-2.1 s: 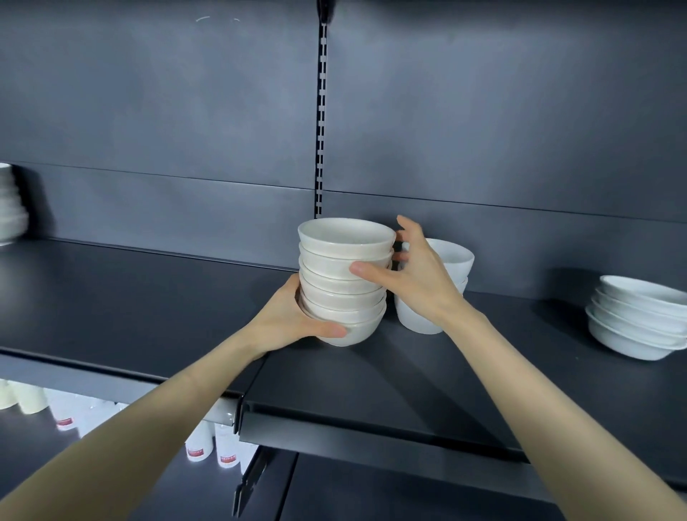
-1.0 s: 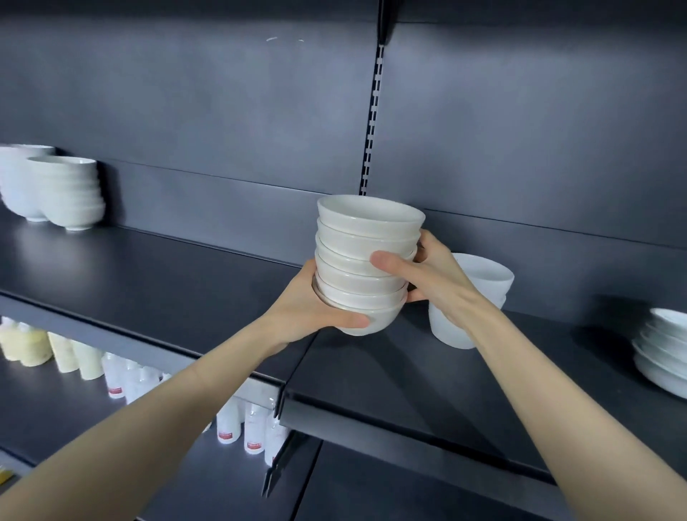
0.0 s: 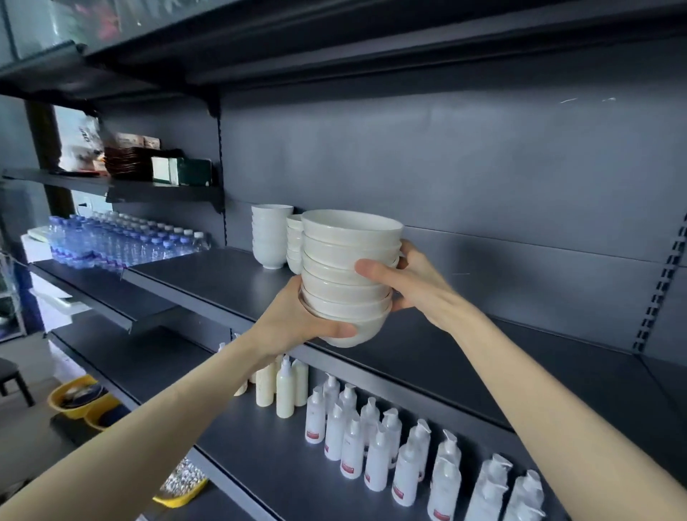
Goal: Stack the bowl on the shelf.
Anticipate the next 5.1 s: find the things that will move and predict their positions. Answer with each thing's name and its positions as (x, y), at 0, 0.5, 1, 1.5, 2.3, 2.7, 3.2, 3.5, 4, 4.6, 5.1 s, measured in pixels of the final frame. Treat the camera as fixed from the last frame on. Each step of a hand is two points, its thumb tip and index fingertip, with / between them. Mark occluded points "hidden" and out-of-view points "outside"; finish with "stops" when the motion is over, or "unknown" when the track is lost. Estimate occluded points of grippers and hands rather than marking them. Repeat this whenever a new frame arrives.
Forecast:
stack of wide cream bowls: (349, 277) (320, 244) (325, 251) (336, 250) stops
left hand: (354, 333)/(350, 280) (322, 281)/(325, 248) (323, 280)/(330, 252) (333, 281)/(339, 254) (337, 274)/(340, 255) (339, 276)/(340, 255) (337, 273)/(340, 254) (338, 275)/(340, 254) (339, 276)/(339, 253) (335, 273)/(338, 255) (336, 263)/(343, 254)
right hand: (357, 264)/(373, 241) (324, 234)/(340, 224) (329, 245)/(352, 239) (341, 248)/(363, 240) (341, 251)/(364, 238) (343, 249)/(364, 237) (343, 249)/(363, 239) (342, 250)/(363, 239) (343, 251)/(365, 238) (339, 251)/(365, 239) (376, 261)/(398, 252)

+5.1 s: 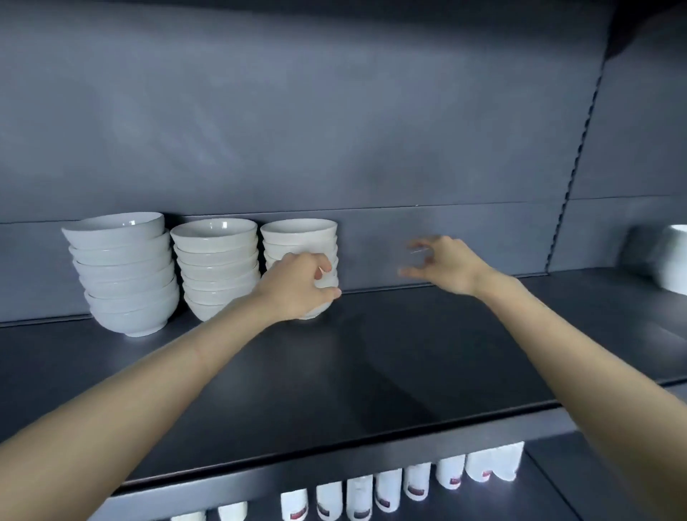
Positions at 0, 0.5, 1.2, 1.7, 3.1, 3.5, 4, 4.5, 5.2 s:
left hand: (340, 289)/(331, 271) (609, 261)/(597, 205) outside outside outside outside outside outside outside
right hand: (398, 268)/(404, 246) outside outside outside outside outside outside outside outside

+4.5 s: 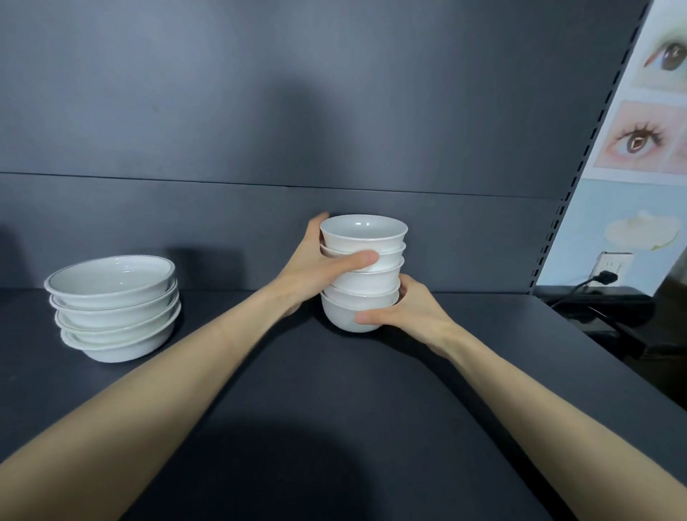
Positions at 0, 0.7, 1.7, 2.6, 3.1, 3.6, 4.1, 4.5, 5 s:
stack of five small white bowls: (363, 273) (247, 362) hidden hidden outside outside outside outside outside
left hand: (375, 262)/(341, 217) (265, 336)/(156, 226) unknown
right hand: (357, 319)/(366, 282) (244, 482)/(262, 357) unknown

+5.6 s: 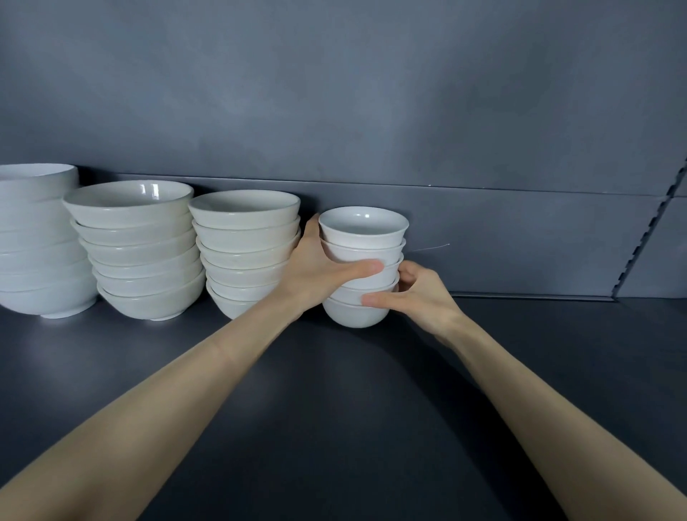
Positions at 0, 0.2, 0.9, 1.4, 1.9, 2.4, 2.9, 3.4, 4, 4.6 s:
left hand: (385, 269)/(344, 220) (387, 271)/(344, 218) (384, 267)/(342, 227) (370, 241)/(340, 220) (367, 240)/(337, 218) (372, 241)/(341, 223) (405, 288)/(387, 251) outside outside outside
right hand: (364, 301)/(374, 271) (364, 301)/(374, 270) (365, 299)/(374, 269) (363, 311)/(377, 264) (362, 309)/(376, 264) (363, 311)/(377, 264) (485, 327)/(492, 281) outside outside outside

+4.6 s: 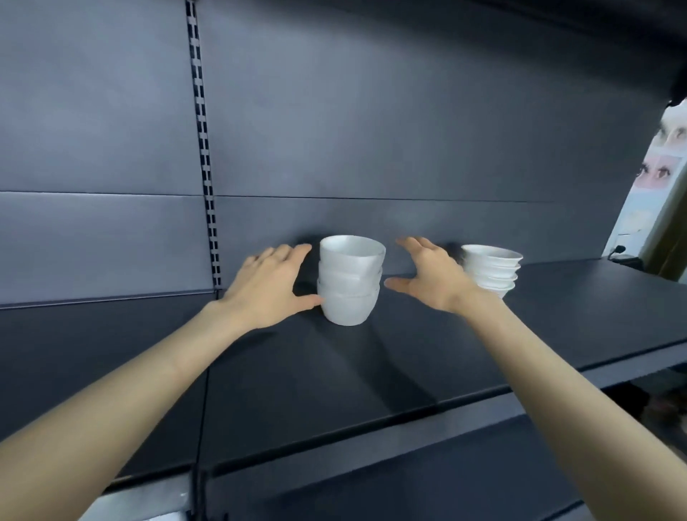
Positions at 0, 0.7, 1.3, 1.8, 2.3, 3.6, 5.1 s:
stack of three deep white bowls: (350, 279) (349, 279) (331, 268) (157, 298) outside outside (2, 278)
left hand: (326, 293)/(309, 238) (370, 311)/(327, 271) (362, 296)/(318, 266) (189, 352)/(136, 299) outside outside outside
right hand: (382, 278)/(397, 235) (361, 273)/(354, 241) (346, 256)/(342, 230) (152, 284)/(163, 242) outside outside outside

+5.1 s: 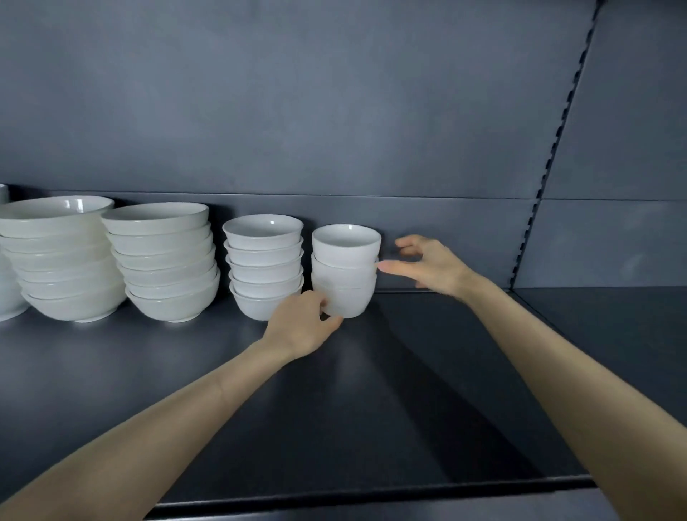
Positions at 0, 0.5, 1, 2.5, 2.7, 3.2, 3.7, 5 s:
left hand: (339, 315)/(324, 317) (484, 299)/(472, 256) outside outside outside outside outside outside
right hand: (378, 262)/(394, 240) (589, 314)/(604, 270) outside outside outside outside outside outside

